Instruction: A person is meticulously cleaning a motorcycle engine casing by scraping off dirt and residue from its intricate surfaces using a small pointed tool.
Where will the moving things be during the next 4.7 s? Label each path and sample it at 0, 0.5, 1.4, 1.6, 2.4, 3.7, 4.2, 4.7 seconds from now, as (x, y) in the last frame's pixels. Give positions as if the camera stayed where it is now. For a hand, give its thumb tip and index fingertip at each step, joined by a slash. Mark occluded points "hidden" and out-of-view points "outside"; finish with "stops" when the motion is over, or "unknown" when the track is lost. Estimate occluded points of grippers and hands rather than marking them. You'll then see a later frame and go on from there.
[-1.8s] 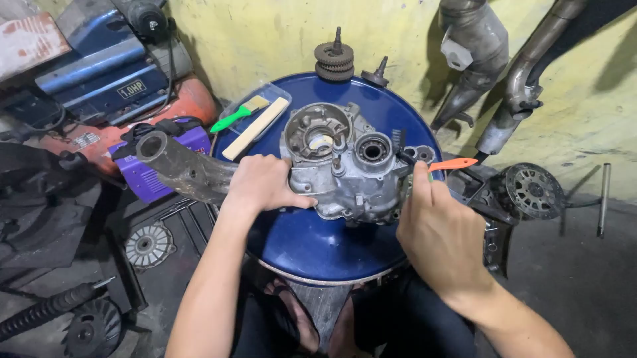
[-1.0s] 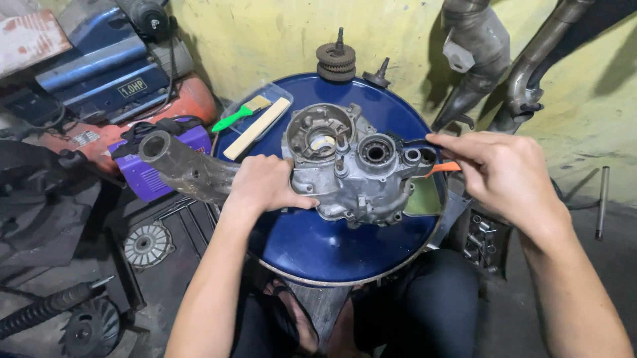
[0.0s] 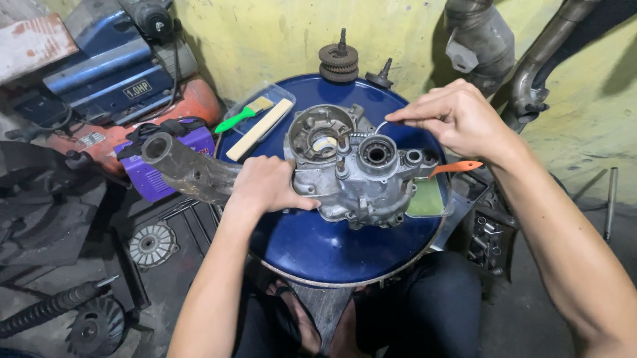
small black cleaning brush: (408, 118) (413, 112) (407, 110) (392, 112) (372, 105) stops
right hand: (404, 124)/(391, 123) (412, 120)/(400, 112) (401, 120)/(390, 114) (390, 118)/(379, 114) (364, 121)/(363, 118) (358, 124)/(367, 120) (358, 121)/(367, 116) (359, 120)/(366, 114)

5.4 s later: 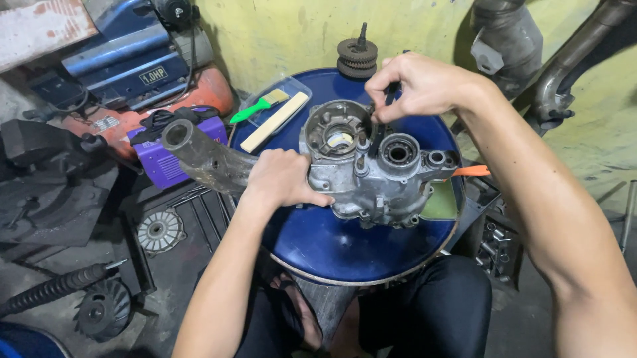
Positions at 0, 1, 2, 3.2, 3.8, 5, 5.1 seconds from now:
small black cleaning brush: (387, 104) (385, 103) (401, 126) (414, 114) (424, 117) (411, 114) (413, 108)
right hand: (380, 121)/(390, 114) (380, 118)/(390, 111) (401, 123)/(402, 139) (397, 117)/(399, 119) (392, 125)/(408, 126) (383, 117)/(401, 127) (383, 110)/(400, 118)

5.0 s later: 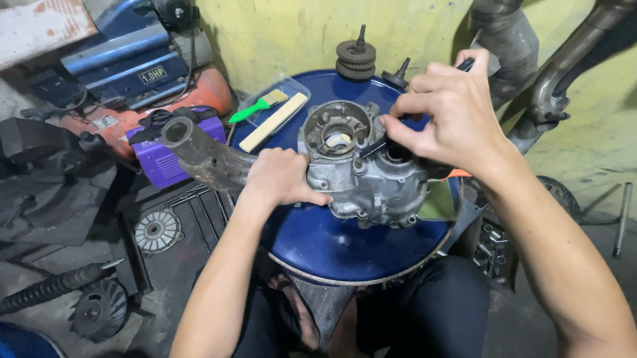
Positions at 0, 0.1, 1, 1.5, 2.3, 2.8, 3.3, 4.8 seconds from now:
small black cleaning brush: (410, 112) (412, 107) (411, 121) (421, 102) (413, 114) (428, 107) (409, 117) (456, 95)
right hand: (383, 115)/(401, 125) (383, 109)/(399, 117) (379, 122)/(404, 136) (391, 101)/(408, 112) (385, 117)/(403, 127) (394, 109)/(410, 117) (380, 117)/(402, 130) (433, 88)/(442, 101)

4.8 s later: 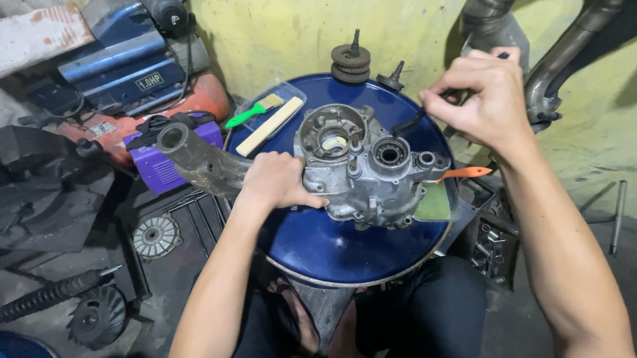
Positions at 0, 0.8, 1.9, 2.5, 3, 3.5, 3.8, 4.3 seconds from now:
small black cleaning brush: (446, 97) (417, 108) (440, 129) (436, 151) (485, 151) (459, 163) (438, 171) (456, 180)
right hand: (424, 91)/(433, 103) (396, 102)/(405, 113) (419, 120)/(428, 136) (416, 144)/(423, 153) (464, 132)/(471, 151) (428, 158)/(441, 164) (401, 165)/(419, 172) (428, 160)/(436, 176)

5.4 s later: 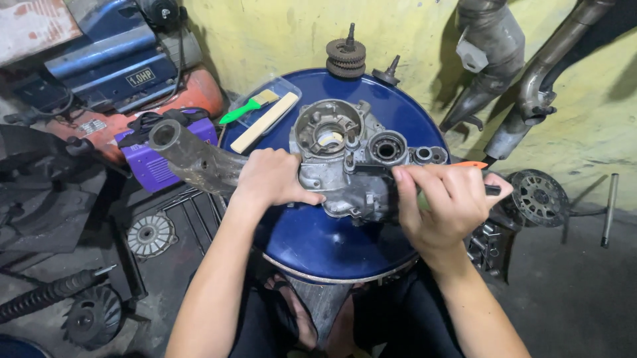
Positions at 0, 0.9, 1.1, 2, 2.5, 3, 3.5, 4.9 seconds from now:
small black cleaning brush: (424, 178) (424, 181) (413, 177) (469, 187) (421, 181) (456, 185) (453, 185) (440, 186)
right hand: (400, 168)/(401, 170) (402, 172)/(408, 175) (390, 166)/(395, 172) (450, 168)/(447, 182) (400, 168)/(403, 175) (424, 172)/(432, 172) (425, 173)/(432, 173) (413, 170)/(417, 172)

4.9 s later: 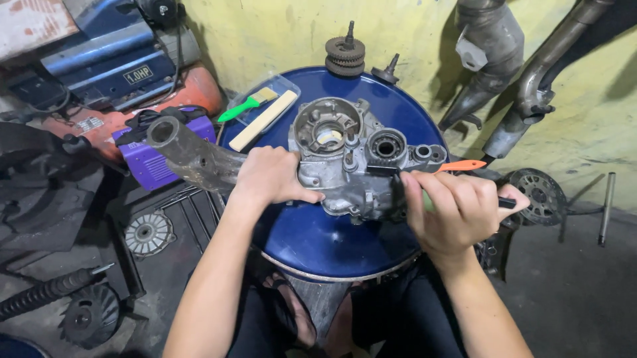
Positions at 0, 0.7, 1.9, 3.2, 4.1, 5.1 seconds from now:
small black cleaning brush: (438, 184) (453, 182) (433, 191) (452, 191) (439, 185) (432, 186)
right hand: (412, 168)/(416, 169) (421, 167)/(430, 170) (409, 181)/(414, 181) (428, 175)/(435, 188) (407, 178)/(418, 176) (403, 178)/(415, 185)

